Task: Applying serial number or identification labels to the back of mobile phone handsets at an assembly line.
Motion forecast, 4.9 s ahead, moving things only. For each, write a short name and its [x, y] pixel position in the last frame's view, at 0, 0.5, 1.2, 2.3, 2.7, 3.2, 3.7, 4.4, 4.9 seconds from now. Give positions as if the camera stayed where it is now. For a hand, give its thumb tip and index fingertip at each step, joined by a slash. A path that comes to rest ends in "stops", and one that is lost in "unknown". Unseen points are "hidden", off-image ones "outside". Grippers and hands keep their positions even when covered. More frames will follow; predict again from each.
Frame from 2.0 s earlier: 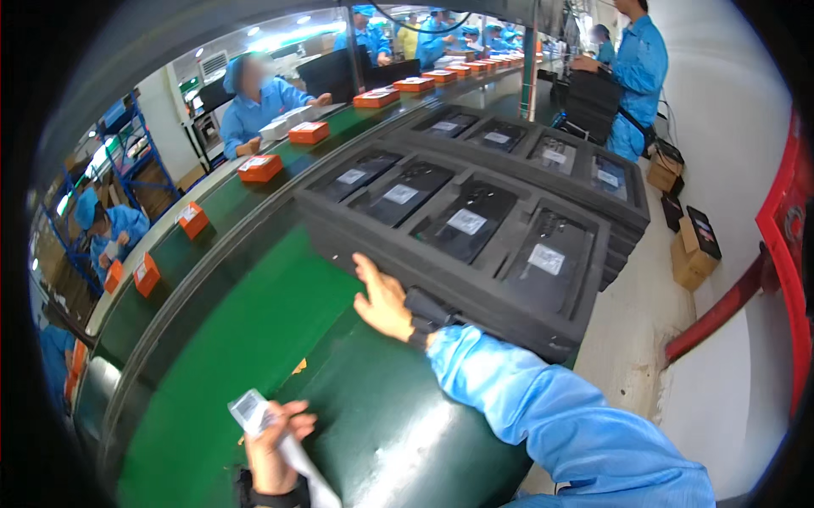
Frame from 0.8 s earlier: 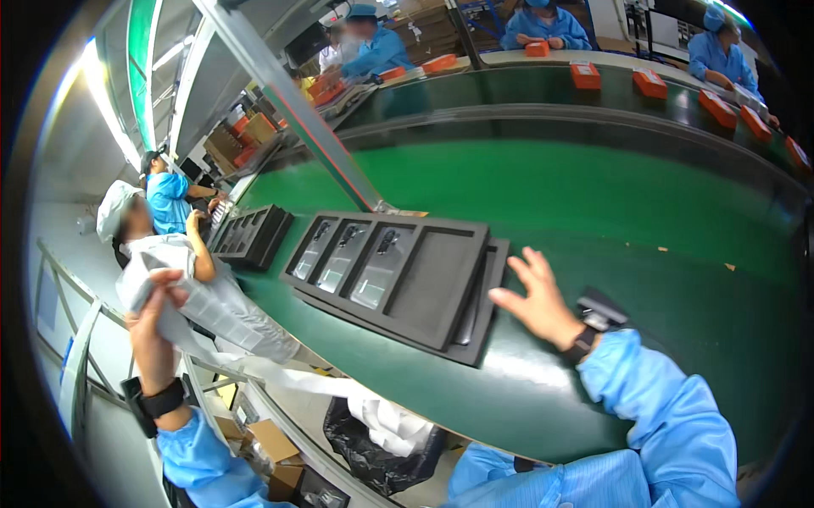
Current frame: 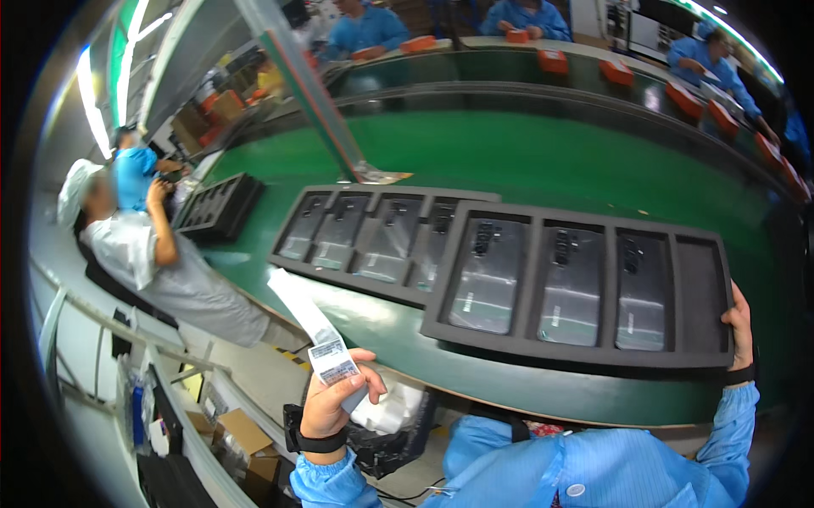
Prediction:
long strip of printed labels: [324, 345] [517, 339] [483, 359] [523, 306] [542, 312] [553, 291] [554, 220] stops
black foam tray with three phones: [579, 286] [636, 312] stops
small printed serial label: hidden hidden hidden [592, 352] [594, 361] [595, 370] [594, 306] [579, 307] [580, 307]
clear protective phone film: [487, 277] [487, 277] [487, 277] [487, 277] [487, 277] [577, 301] [583, 276] stops
left hand: [361, 381]/[372, 353] [546, 392]/[546, 331] [498, 388]/[521, 374] [536, 346]/[537, 332] [530, 352]/[540, 345] [547, 324]/[556, 316] [573, 237]/[570, 237] stops
right hand: [724, 318]/[716, 273] [731, 322]/[731, 308] [517, 404]/[510, 391] [597, 352]/[594, 348] [598, 364]/[595, 359] [598, 369]/[597, 369] [593, 313]/[602, 313] [576, 310]/[588, 311] [576, 311]/[588, 312]

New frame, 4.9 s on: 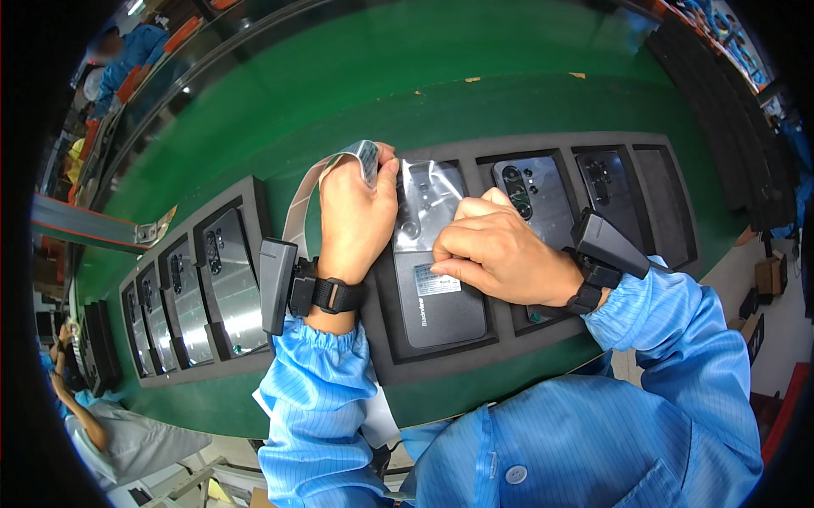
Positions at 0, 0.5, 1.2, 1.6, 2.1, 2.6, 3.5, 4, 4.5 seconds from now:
long strip of printed labels: [350, 152] [346, 151] [341, 149] [325, 224] [338, 349] [375, 348] [416, 346] [393, 339] [551, 172]
small printed serial label: hidden hidden hidden hidden hidden hidden hidden [605, 345] [619, 205]
clear protective phone film: [427, 206] [421, 204] [412, 202] [439, 248] stops
right hand: [437, 272]/[456, 265] [438, 272]/[456, 264] [424, 259]/[399, 205] [484, 270]/[445, 215] [422, 407]/[391, 373] [444, 405]/[433, 397] [492, 402]/[477, 400] [614, 344]/[627, 320] [630, 201]/[631, 179]

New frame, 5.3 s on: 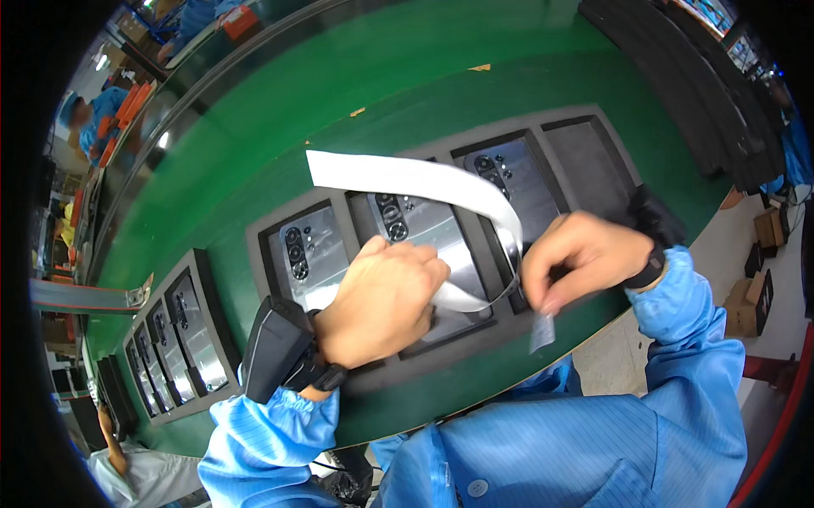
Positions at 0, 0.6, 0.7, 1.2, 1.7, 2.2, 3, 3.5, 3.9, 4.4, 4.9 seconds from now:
long strip of printed labels: [464, 190] [346, 116] [346, 116] [337, 127] [334, 126] [337, 127] [339, 111] [327, 254] [368, 324] [393, 295] [497, 239]
small printed serial label: [543, 330] [428, 268] [426, 271] [438, 267] [438, 266] [440, 266] [434, 295] [428, 326] hidden hidden hidden
small printed serial label: hidden hidden hidden hidden hidden hidden hidden hidden hidden [441, 336] [640, 190]
clear protective phone film: [430, 254] [412, 196] [411, 198] [408, 196] [408, 197] [408, 198] [439, 212] [428, 261] stops
left hand: [418, 299]/[426, 287] [364, 160]/[356, 154] [364, 160]/[358, 155] [360, 162]/[357, 161] [359, 163]/[354, 160] [363, 163]/[358, 159] [382, 174]/[373, 177] [392, 318]/[397, 296] [416, 366]/[435, 311] [388, 299]/[428, 256] [521, 329]/[531, 306]
right hand: [547, 313]/[539, 305] [438, 262]/[451, 251] [433, 262]/[448, 251] [440, 257]/[454, 249] [438, 258]/[451, 248] [439, 258]/[452, 247] [473, 322]/[440, 297] [472, 351]/[457, 315] [439, 376]/[424, 356] [496, 357]/[484, 346] [655, 190]/[659, 164]

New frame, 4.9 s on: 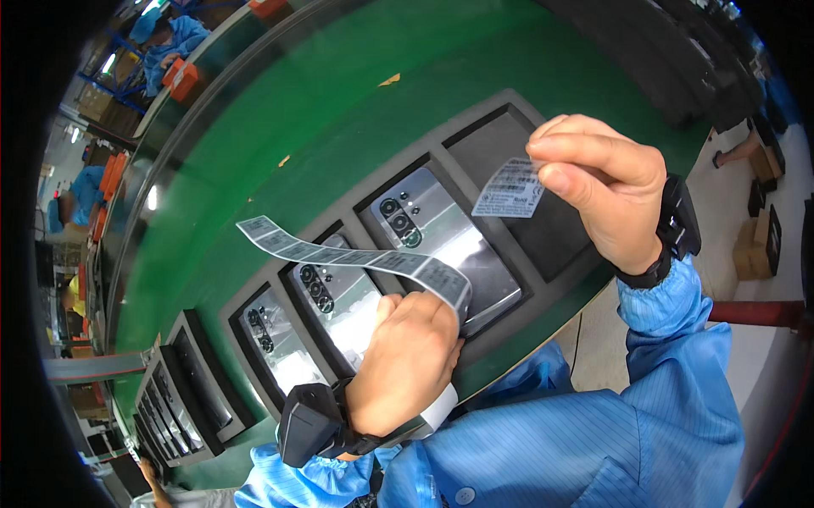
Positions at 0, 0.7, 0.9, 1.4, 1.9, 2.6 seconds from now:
long strip of printed labels: [407, 264] [385, 128] [320, 163] [320, 155] stops
small printed serial label: [509, 189] [505, 301] [456, 276] [453, 267] stops
clear protective phone film: [443, 248] [417, 213] [405, 212] stops
left hand: [451, 346]/[453, 323] [362, 210]/[357, 200] [349, 194]/[344, 196] stops
right hand: [536, 181]/[528, 148] [501, 289]/[499, 283] [460, 267]/[467, 257] [451, 258]/[461, 250] stops

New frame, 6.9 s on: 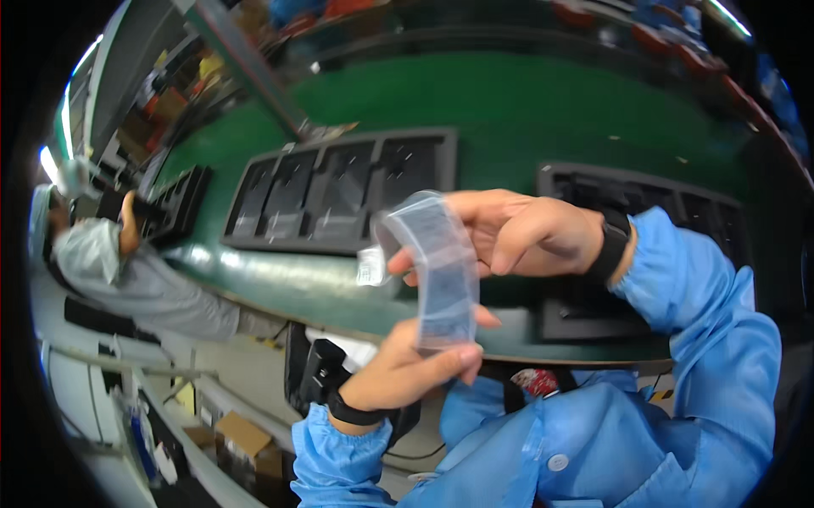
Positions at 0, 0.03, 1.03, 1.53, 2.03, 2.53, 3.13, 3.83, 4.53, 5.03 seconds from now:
long strip of printed labels: [439, 260] [478, 246] [555, 205] [559, 201] [541, 221] [546, 195] [561, 191] [568, 202] [562, 213] [549, 239]
left hand: [465, 349]/[478, 322] [488, 346]/[500, 324] [509, 282]/[531, 292] [534, 241]/[550, 254] [530, 227]/[549, 245] [516, 244]/[531, 253] [515, 251]/[532, 263] [517, 261]/[532, 277] [519, 266]/[533, 281] [516, 278]/[530, 295]
right hand: [485, 272]/[399, 242] [519, 238]/[430, 198] [589, 156]/[571, 162] [590, 156]/[572, 163] [567, 214]/[543, 193] [571, 187]/[549, 177] [590, 160]/[566, 162] [614, 145]/[592, 149] [611, 155]/[592, 156] [607, 167]/[592, 174]

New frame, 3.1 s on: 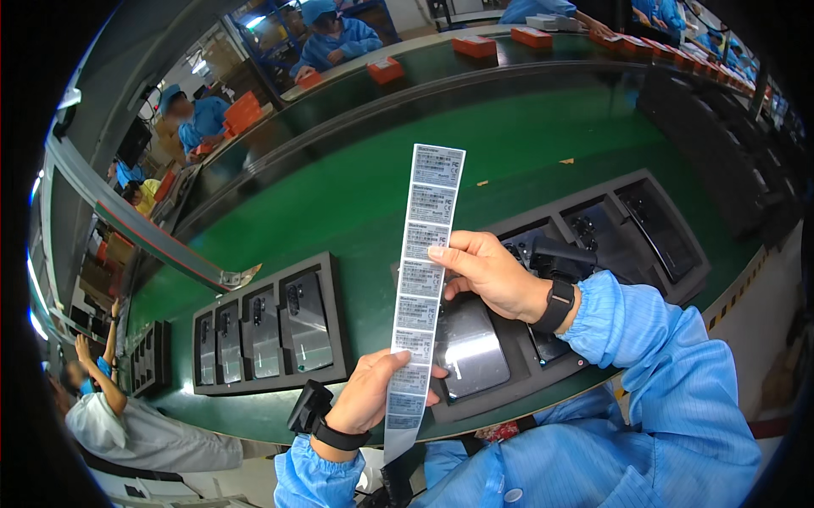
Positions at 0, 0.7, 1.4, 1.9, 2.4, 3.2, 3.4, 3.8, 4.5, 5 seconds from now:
long strip of printed labels: [421, 286] [429, 294] [431, 304] [430, 330] [419, 327] [398, 361] [394, 367] [384, 368] [424, 330] [457, 328]
small printed serial label: hidden hidden hidden hidden hidden hidden hidden hidden [493, 324] [492, 281]
left hand: [401, 354]/[428, 353] [404, 363]/[431, 365] [407, 366]/[434, 368] [410, 376]/[435, 381] [392, 464]/[422, 434] [437, 419]/[453, 397] [418, 397]/[453, 389] [406, 386]/[438, 367] [441, 405]/[443, 385] [454, 400]/[454, 392]
right hand: [432, 248]/[414, 258] [455, 216]/[435, 232] [461, 223]/[444, 233] [464, 235]/[452, 249] [450, 219]/[443, 233] [430, 398]/[418, 384] [446, 405]/[429, 399] [448, 407]/[429, 397] [525, 319]/[518, 294] [511, 271]/[506, 260]

